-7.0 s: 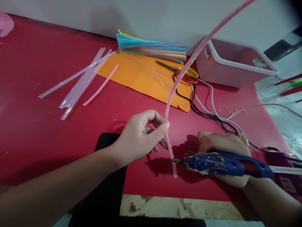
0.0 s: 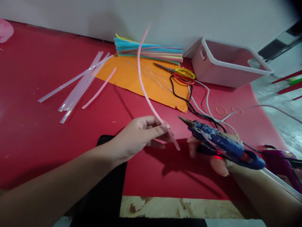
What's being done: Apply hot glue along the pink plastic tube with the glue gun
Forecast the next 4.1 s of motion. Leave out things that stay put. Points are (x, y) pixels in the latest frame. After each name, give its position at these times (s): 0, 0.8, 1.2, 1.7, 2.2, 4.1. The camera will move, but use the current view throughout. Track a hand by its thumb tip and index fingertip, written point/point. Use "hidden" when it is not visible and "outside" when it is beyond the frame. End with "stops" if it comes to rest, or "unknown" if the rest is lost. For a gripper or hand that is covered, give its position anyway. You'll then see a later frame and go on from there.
long pink plastic tube: (143, 87) (136, 78) (140, 79) (143, 80) (146, 79) (151, 82)
blue hot glue gun: (227, 142) (222, 148) (216, 149) (217, 151) (218, 151) (225, 154)
left hand: (176, 126)/(167, 133) (170, 127)/(164, 133) (170, 129)/(165, 136) (179, 138)/(168, 140) (182, 141)/(168, 141) (182, 151)/(171, 144)

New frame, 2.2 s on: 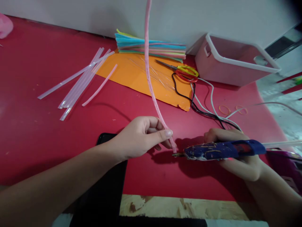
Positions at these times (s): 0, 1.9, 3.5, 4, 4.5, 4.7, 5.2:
blue hot glue gun: (221, 151) (229, 155) (232, 156) (227, 158) (224, 155) (224, 153) (222, 153)
left hand: (185, 140)/(170, 140) (184, 151)/(172, 144) (178, 141)/(172, 141) (183, 144)/(172, 143) (188, 145)/(174, 146) (187, 147)/(173, 145) (182, 145)/(175, 148)
right hand: (213, 155)/(214, 155) (215, 155)/(220, 158) (217, 156)/(221, 157) (215, 159)/(221, 159) (211, 158)/(219, 158) (213, 158)/(218, 157) (210, 155)/(217, 155)

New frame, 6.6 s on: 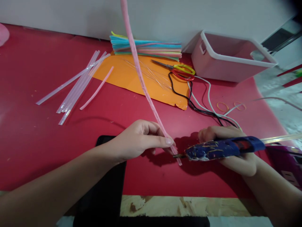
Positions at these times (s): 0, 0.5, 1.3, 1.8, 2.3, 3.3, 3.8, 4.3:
long pink plastic tube: (142, 81) (145, 81) (148, 82) (149, 83) (142, 83) (146, 95) (159, 111) (163, 116)
blue hot glue gun: (222, 149) (221, 149) (219, 149) (220, 149) (208, 142) (189, 131) (183, 126) (183, 126)
left hand: (177, 145)/(171, 148) (176, 148)/(171, 150) (178, 149)/(170, 149) (178, 152)/(171, 151) (180, 140)/(169, 141) (179, 149)/(169, 150) (182, 165)/(175, 166) (181, 166)/(175, 166)

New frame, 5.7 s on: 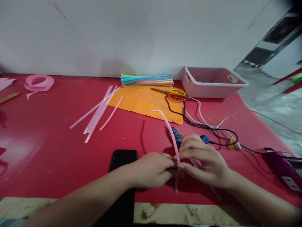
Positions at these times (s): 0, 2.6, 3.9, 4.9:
long pink plastic tube: (171, 131) (163, 114) (169, 118) (165, 115)
blue hot glue gun: (179, 137) hidden (206, 154) (190, 145)
left hand: (176, 174)/(176, 181) (167, 145)/(169, 135) (175, 153)/(176, 141) (161, 138)/(168, 131)

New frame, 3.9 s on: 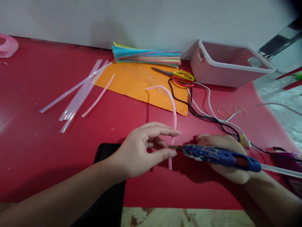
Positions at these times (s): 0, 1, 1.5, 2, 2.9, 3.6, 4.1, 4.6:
long pink plastic tube: (174, 107) (169, 102) (172, 101) (193, 102) (167, 121) (157, 114) (153, 118) (151, 116)
blue hot glue gun: (219, 157) (200, 145) (190, 139) (196, 146) (196, 146) (196, 146) (196, 146) (190, 138)
left hand: (178, 154)/(180, 138) (160, 132)/(170, 123) (158, 136)/(180, 133) (173, 154)/(206, 138) (194, 149)/(189, 138) (199, 158)/(183, 143) (192, 152)/(179, 140) (177, 134)/(169, 123)

